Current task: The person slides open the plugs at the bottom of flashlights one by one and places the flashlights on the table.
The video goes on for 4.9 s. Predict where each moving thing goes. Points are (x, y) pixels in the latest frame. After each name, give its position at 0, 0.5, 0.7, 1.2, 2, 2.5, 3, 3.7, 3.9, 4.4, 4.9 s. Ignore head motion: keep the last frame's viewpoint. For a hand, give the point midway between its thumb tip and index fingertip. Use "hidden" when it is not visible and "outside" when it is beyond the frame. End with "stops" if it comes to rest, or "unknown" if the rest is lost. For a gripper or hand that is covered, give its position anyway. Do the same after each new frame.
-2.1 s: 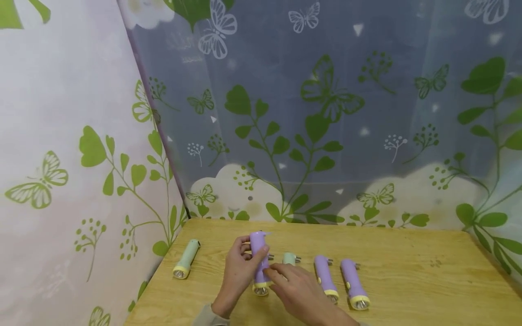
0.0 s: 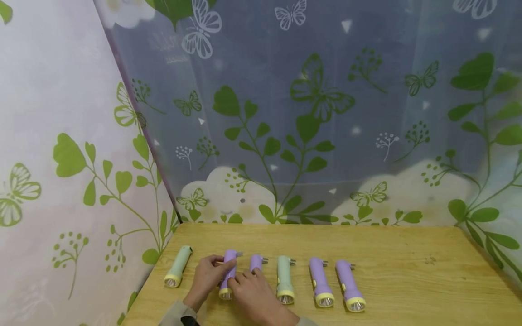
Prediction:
left hand: (233, 256) (233, 257) (233, 259) (234, 260) (234, 260) (234, 258) (231, 247) (203, 239) (196, 240) (190, 250) (188, 255)
right hand: (236, 281) (236, 281) (237, 282) (238, 282) (238, 285) (238, 276) (251, 257) (276, 257) (287, 257) (304, 256) (307, 256)

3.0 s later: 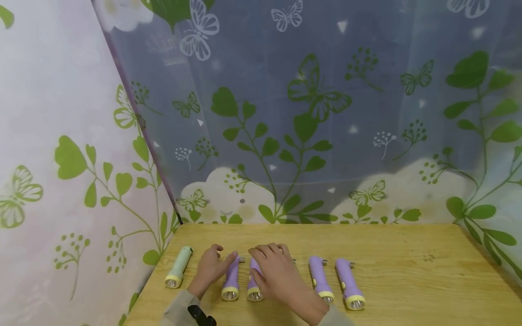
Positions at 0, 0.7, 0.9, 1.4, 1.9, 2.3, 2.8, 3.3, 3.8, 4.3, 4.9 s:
mint green flashlight: (179, 266) (179, 266) (179, 266) (180, 266) (182, 266) (183, 264) (193, 254) (214, 248) (237, 254) (248, 258) (257, 262)
left hand: (231, 247) (204, 239) (196, 240) (191, 250) (189, 256) (188, 254) (198, 243) (219, 237) (241, 240) (252, 244) (260, 248)
right hand: (251, 257) (275, 256) (286, 256) (304, 255) (306, 255) (306, 253) (305, 252) (304, 240) (295, 234) (285, 233) (273, 235)

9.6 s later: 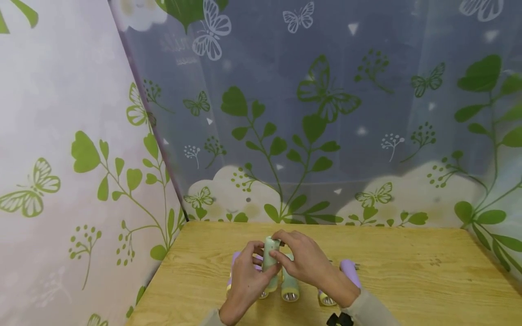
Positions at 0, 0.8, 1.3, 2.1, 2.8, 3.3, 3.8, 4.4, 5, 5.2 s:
mint green flashlight: (271, 264) (270, 264) (270, 264) (269, 263) (257, 261) (249, 266) (239, 270) (224, 272) (211, 270) (208, 268)
left hand: (274, 249) (272, 250) (273, 249) (271, 243) (261, 241) (252, 246) (243, 250) (229, 253) (216, 252) (214, 252)
right hand: (270, 242) (271, 244) (271, 243) (277, 238) (268, 275) (250, 298) (241, 302) (225, 306) (208, 302) (206, 300)

